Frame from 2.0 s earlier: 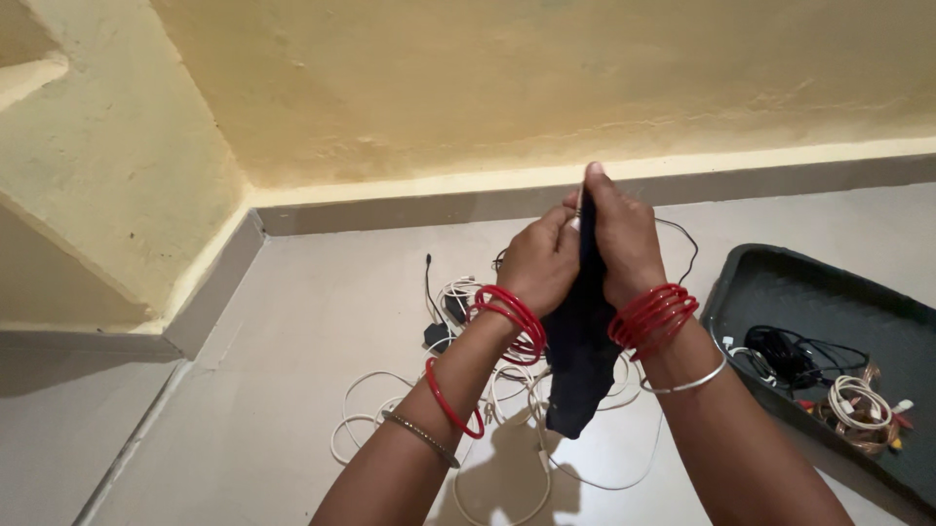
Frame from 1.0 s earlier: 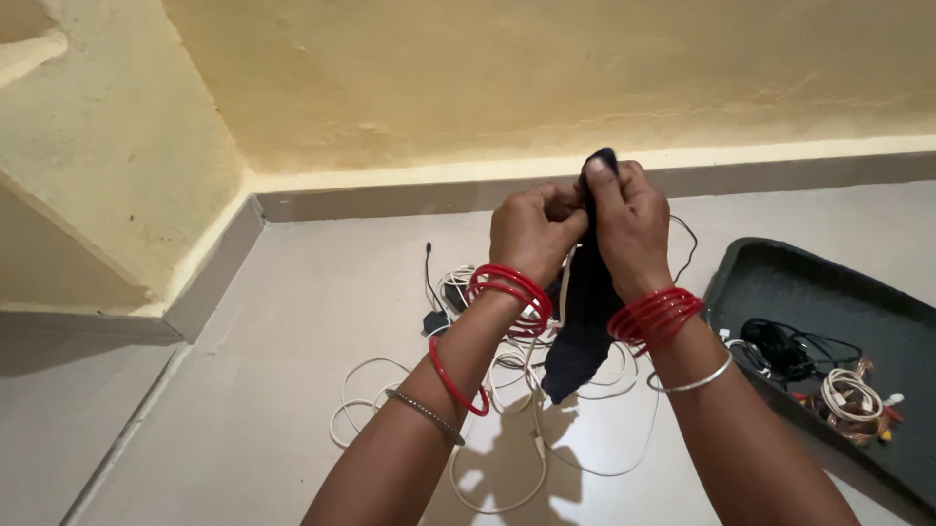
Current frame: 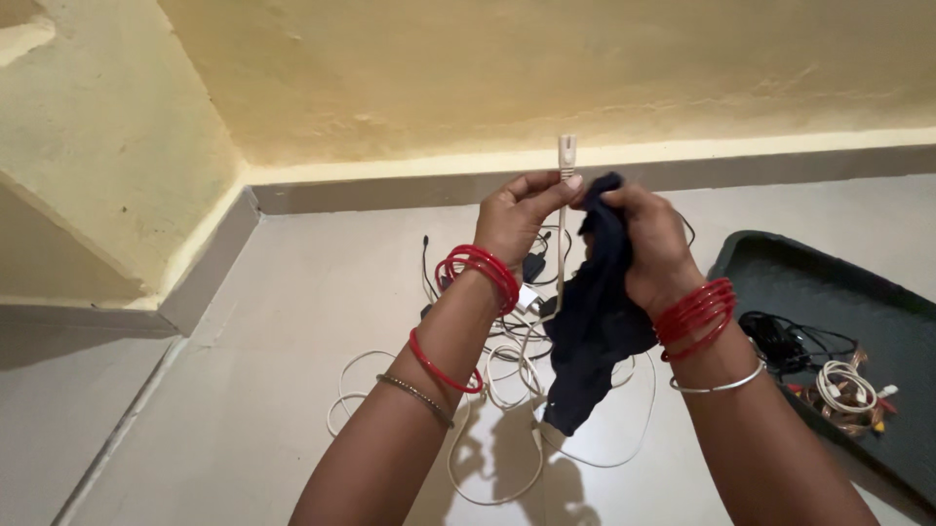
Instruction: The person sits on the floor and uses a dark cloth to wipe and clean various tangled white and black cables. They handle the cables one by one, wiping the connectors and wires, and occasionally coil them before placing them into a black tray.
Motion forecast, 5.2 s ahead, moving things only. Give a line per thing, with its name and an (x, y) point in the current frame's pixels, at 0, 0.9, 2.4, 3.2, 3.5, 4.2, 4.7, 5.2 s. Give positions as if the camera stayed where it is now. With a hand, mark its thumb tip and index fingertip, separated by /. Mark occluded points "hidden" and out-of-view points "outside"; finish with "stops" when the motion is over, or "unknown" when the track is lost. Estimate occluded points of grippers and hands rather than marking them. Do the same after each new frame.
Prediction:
dark navy cloth: (597, 304) (552, 336) (578, 293) (573, 298) (557, 313) (542, 316) (578, 341) (624, 312)
off-white two-pin power cord: (562, 248) (538, 164) (532, 185) (523, 252) (561, 154) (548, 165) (548, 223) (577, 237)
left hand: (575, 186)/(567, 180) (539, 171)/(559, 180) (569, 211)/(535, 213) (524, 163)/(540, 184) (557, 165)/(577, 173) (550, 172)/(569, 180) (511, 180)/(511, 184) (534, 272)/(535, 278)
right hand: (616, 187)/(592, 201) (545, 207)/(526, 226) (645, 200)/(616, 221) (608, 216)/(592, 207) (572, 208)/(545, 209) (554, 216)/(539, 234) (594, 229)/(551, 254) (643, 208)/(620, 213)

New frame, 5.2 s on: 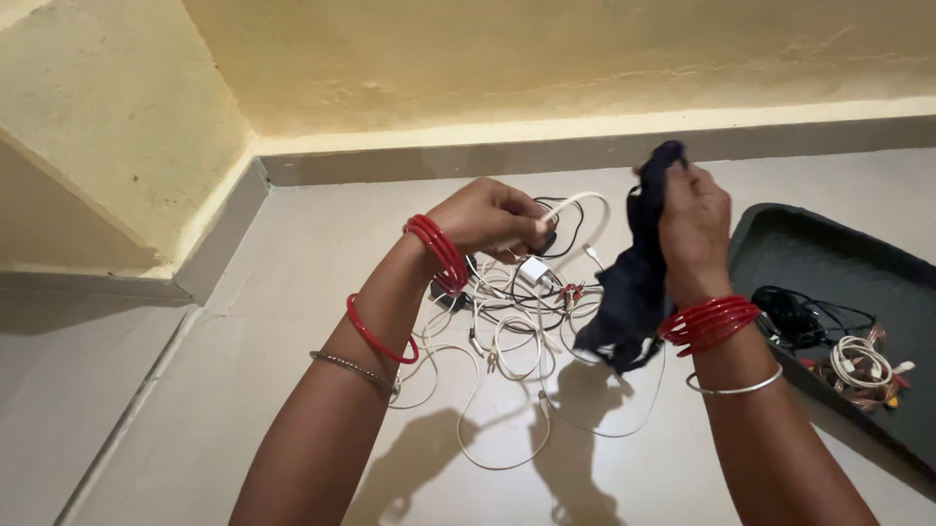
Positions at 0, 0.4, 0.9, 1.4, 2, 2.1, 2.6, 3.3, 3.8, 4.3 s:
dark navy cloth: (638, 278) (601, 291) (635, 225) (659, 220) (598, 263) (612, 254) (603, 254) (590, 259) (594, 258) (618, 266)
off-white two-pin power cord: (592, 197) (577, 194) (553, 188) (591, 159) (550, 134) (552, 147) (549, 154) (505, 258) (522, 247) (537, 167)
left hand: (545, 232)/(547, 239) (538, 184)/(539, 184) (547, 102)/(532, 106) (561, 84)/(548, 87) (513, 118)/(502, 123) (505, 145)/(495, 150) (533, 155)/(522, 180) (532, 175)/(522, 180) (532, 163)/(523, 168) (503, 165)/(494, 172)
right hand: (665, 167)/(641, 173) (567, 204)/(567, 179) (587, 117)/(585, 85) (620, 105)/(622, 75) (579, 171)/(583, 148) (578, 169)/(575, 147) (571, 173)/(579, 147) (556, 186)/(554, 177) (553, 188)/(556, 158) (564, 200)/(563, 173)

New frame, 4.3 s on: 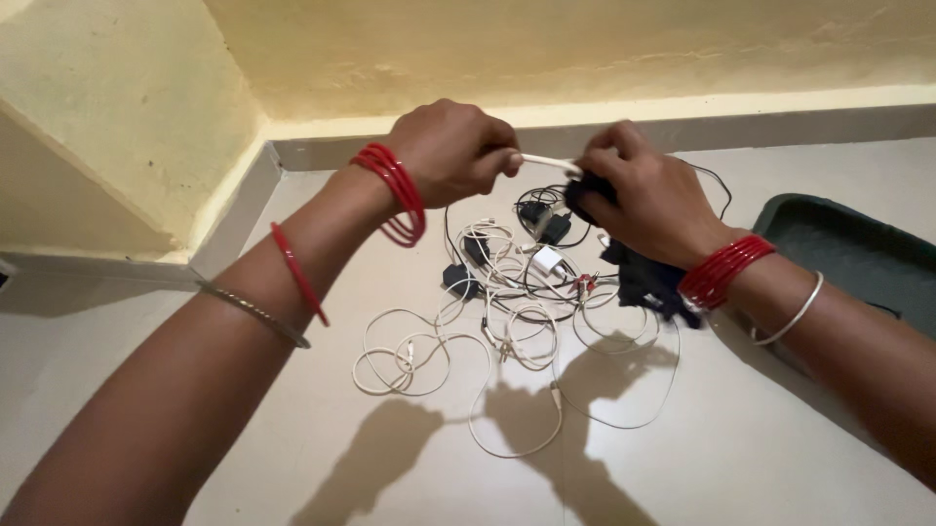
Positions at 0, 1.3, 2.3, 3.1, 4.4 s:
dark navy cloth: (638, 270) (668, 264) (655, 276) (611, 274) (610, 281)
off-white two-pin power cord: (553, 164) (610, 186) (599, 185) (534, 255) (580, 264)
left hand: (516, 160)/(507, 168) (608, 124)/(602, 138) (573, 167)/(574, 163) (555, 181)/(550, 183) (564, 191)/(532, 218)
right hand: (581, 199)/(581, 171) (674, 99)/(666, 97) (603, 213)/(595, 181) (581, 155)/(581, 155) (560, 211)/(584, 195)

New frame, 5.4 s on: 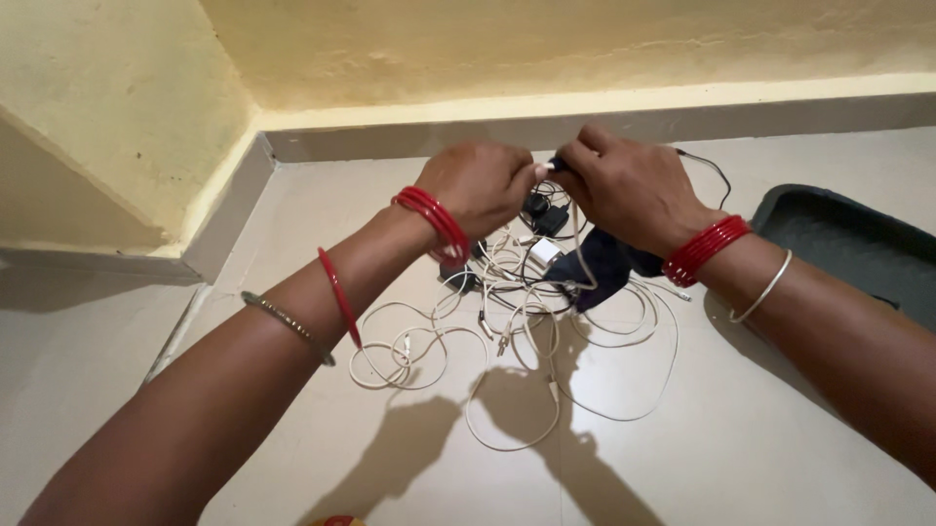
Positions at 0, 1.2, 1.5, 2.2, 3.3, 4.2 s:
dark navy cloth: (603, 260) (651, 260) (637, 251) (650, 263) (679, 257) (659, 272)
off-white two-pin power cord: (576, 234) (559, 162) (546, 150) (559, 158) (573, 138) (568, 166)
left hand: (540, 163)/(513, 188) (526, 159)/(500, 193) (540, 128)/(533, 177) (542, 150)/(507, 194) (549, 141)/(522, 194) (551, 174)/(532, 210)
right hand: (549, 178)/(571, 166) (594, 172)/(608, 161) (557, 156)/(571, 137) (575, 162)/(589, 153) (603, 132)/(625, 140) (598, 174)/(613, 174)

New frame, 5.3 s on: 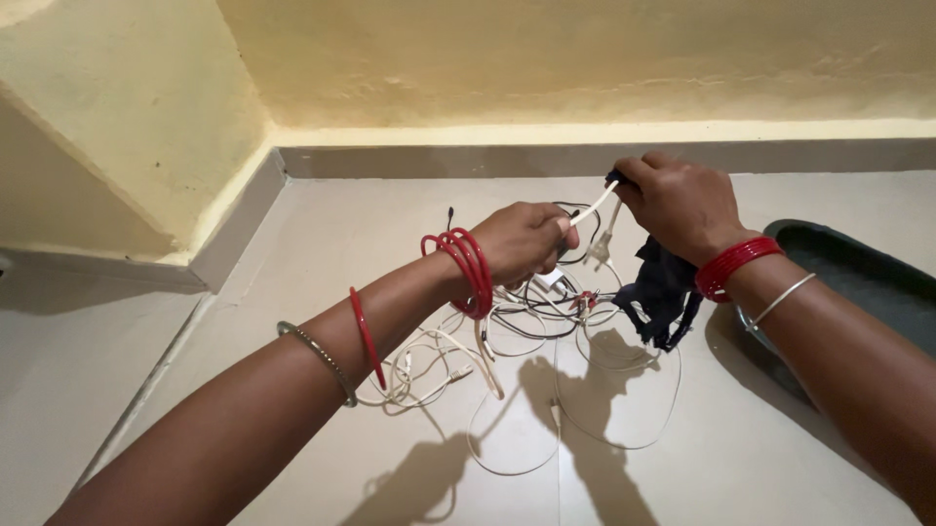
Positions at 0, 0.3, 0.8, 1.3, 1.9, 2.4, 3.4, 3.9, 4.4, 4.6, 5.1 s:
dark navy cloth: (661, 281) (672, 279) (608, 263) (632, 270) (608, 291) (571, 269) (584, 235) (586, 237) (585, 236) (589, 241) (596, 233)
off-white two-pin power cord: (585, 213) (597, 225) (588, 178) (570, 249) (539, 219) (547, 185) (557, 204) (502, 317) (544, 208) (551, 217) (555, 218)
left hand: (562, 222)/(571, 249) (566, 240)/(562, 268) (589, 189)/(595, 216) (547, 151)/(569, 181) (520, 143)/(525, 134) (559, 128)/(568, 118) (579, 117)/(596, 106) (572, 127)/(596, 119) (569, 128)/(593, 121) (577, 129)/(596, 129) (594, 124)/(609, 113)
right hand: (615, 185)/(621, 174) (644, 177)/(651, 168) (596, 173)/(603, 159) (580, 198)/(572, 181) (598, 184)/(585, 147) (579, 99)/(572, 105) (609, 58)/(603, 87) (590, 88)/(585, 109) (586, 96)/(578, 106) (600, 82)/(589, 113) (655, 57)/(609, 91)

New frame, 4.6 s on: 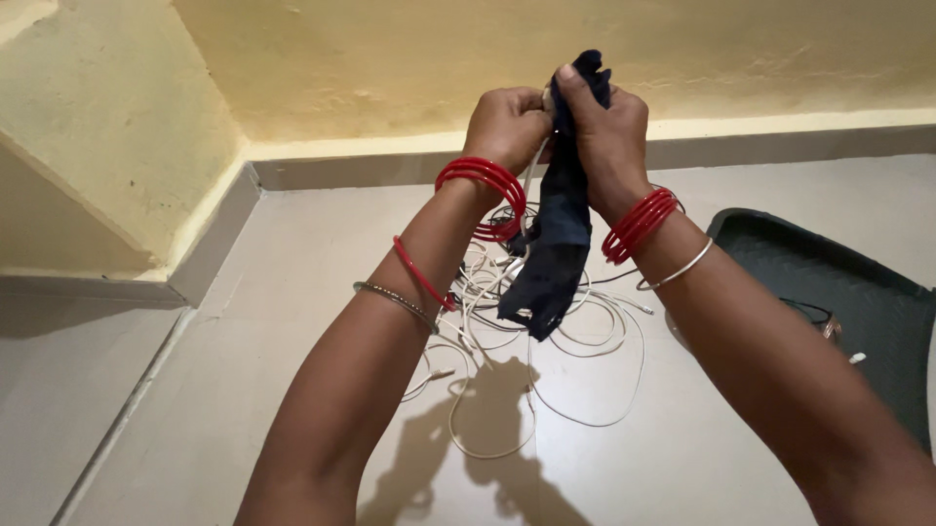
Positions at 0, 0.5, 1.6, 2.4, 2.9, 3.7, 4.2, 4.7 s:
dark navy cloth: (562, 216) (567, 209) (572, 207) (566, 219) (565, 202) (552, 202) (534, 242) (584, 207)
off-white two-pin power cord: (526, 197) (530, 199) (541, 210) (535, 207) (530, 177) (501, 257) (513, 201) (544, 194)
left hand: (545, 118)/(562, 118) (559, 112)/(571, 103) (564, 96)/(572, 102) (557, 101)/(561, 100) (549, 77)/(563, 83) (530, 50)/(555, 63) (514, 53)/(543, 66) (548, 60)/(560, 68)
right hand: (564, 74)/(555, 103) (609, 53)/(571, 83) (583, 74)/(572, 98) (579, 78)/(567, 109) (601, 51)/(569, 87) (538, 86)/(526, 103) (521, 129)/(512, 136) (612, 58)/(593, 61)

